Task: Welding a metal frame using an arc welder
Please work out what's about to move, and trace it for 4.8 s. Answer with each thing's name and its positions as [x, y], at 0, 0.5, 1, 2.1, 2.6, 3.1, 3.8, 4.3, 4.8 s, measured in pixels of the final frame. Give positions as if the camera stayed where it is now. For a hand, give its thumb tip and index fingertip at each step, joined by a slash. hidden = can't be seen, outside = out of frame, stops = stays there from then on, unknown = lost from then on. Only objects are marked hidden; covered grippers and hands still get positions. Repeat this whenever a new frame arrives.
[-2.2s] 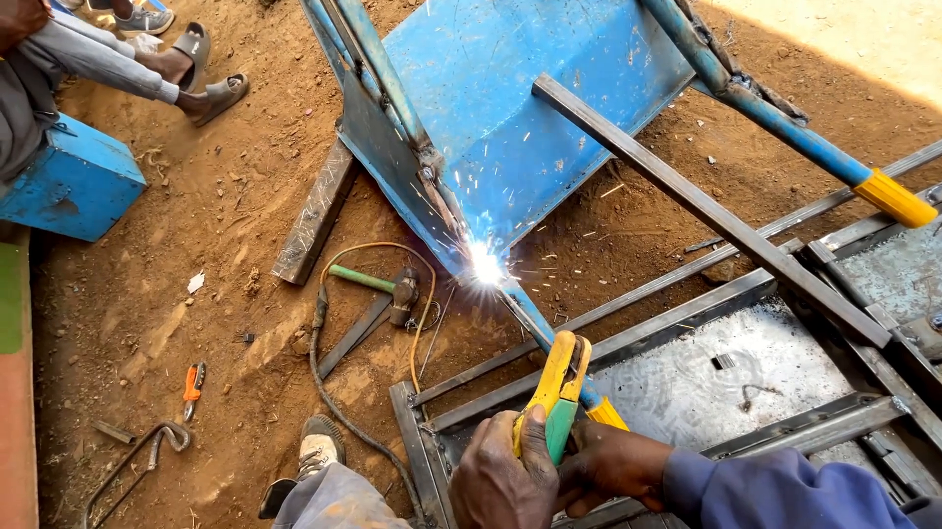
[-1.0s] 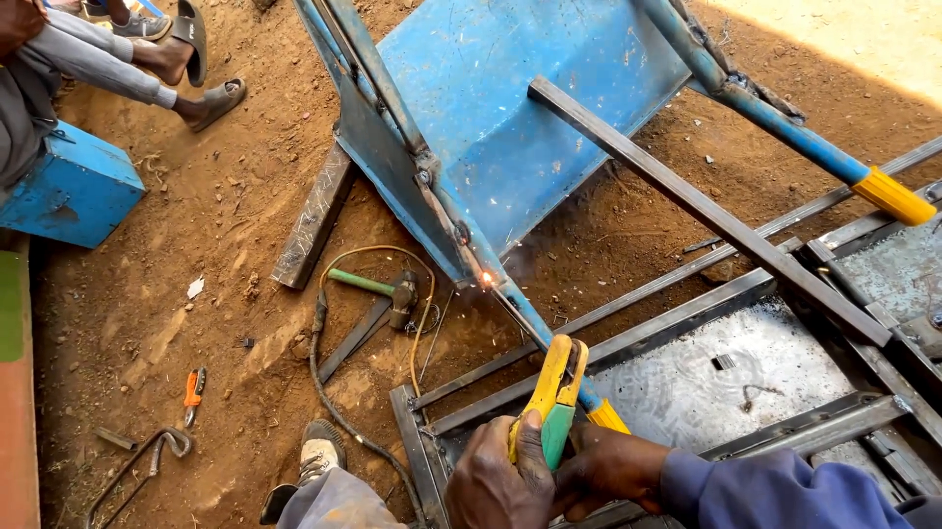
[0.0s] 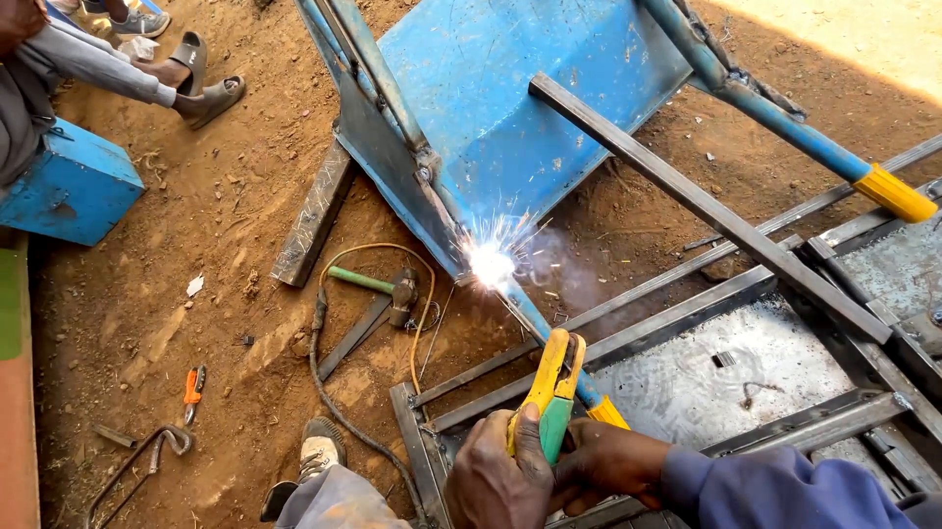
left hand: [530, 407]/[521, 423] [528, 406]/[525, 425] [528, 405]/[521, 429] [521, 392]/[513, 414] [530, 390]/[520, 415] stops
right hand: [535, 492]/[528, 485] [539, 491]/[530, 481] [532, 487]/[527, 475] [521, 472]/[519, 477] [524, 467]/[530, 473] [538, 463]/[543, 470] [535, 464]/[559, 465] [533, 463]/[540, 469] [532, 464]/[543, 466]

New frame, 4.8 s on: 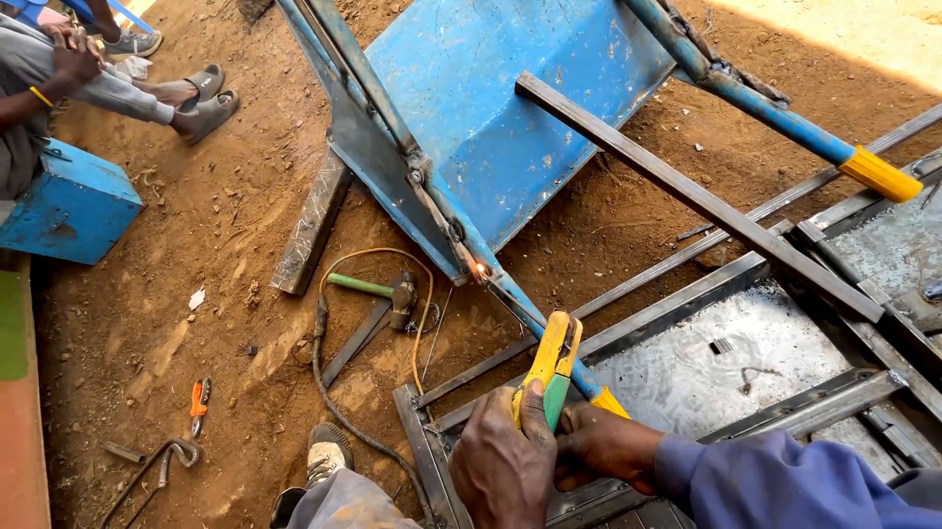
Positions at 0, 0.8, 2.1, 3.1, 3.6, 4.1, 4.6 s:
left hand: [535, 383]/[522, 403] [534, 379]/[521, 403] [525, 372]/[516, 404] [525, 372]/[515, 396] [525, 376]/[516, 404] [524, 370]/[517, 401] [523, 368]/[514, 390]
right hand: [534, 457]/[545, 458] [532, 453]/[549, 453] [522, 449]/[560, 438] [519, 448]/[538, 456] [522, 453]/[541, 455] [522, 446]/[555, 437] [519, 441]/[545, 439]

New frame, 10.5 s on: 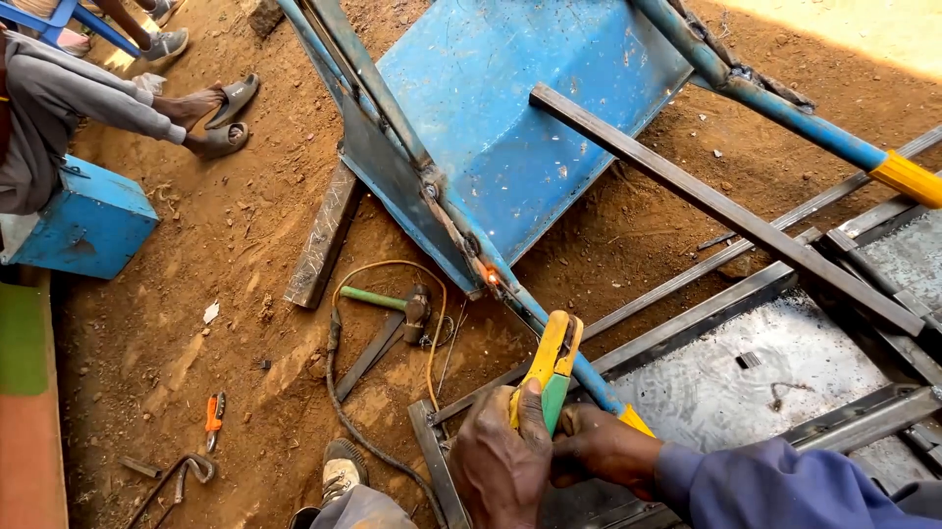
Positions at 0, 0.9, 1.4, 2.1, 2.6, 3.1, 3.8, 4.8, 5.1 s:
left hand: [531, 383]/[523, 413] [526, 380]/[520, 407] [529, 380]/[522, 406] [525, 377]/[517, 400] [527, 378]/[517, 407] [524, 377]/[516, 403] [526, 379]/[518, 409] [522, 376]/[513, 392] [519, 375]/[511, 394]
right hand: [543, 463]/[569, 445] [525, 458]/[556, 453] [535, 460]/[562, 446] [521, 451]/[526, 457] [520, 455]/[543, 454] [521, 452]/[528, 457] [524, 457]/[545, 457] [513, 452]/[536, 452] [512, 448]/[528, 453]

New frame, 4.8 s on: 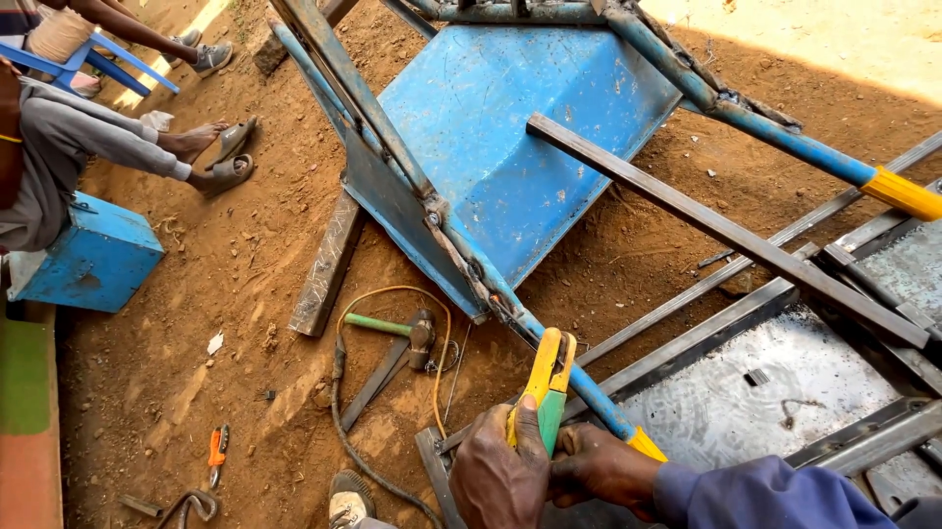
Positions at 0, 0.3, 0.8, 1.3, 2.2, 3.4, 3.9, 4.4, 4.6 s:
left hand: [529, 400]/[521, 417] [526, 398]/[520, 418] [527, 397]/[521, 428] [527, 403]/[522, 419] [528, 400]/[526, 431] stops
right hand: [524, 478]/[547, 478] [522, 474]/[539, 479] [535, 480]/[565, 474] [534, 479]/[562, 476] [543, 482]/[575, 469] stops

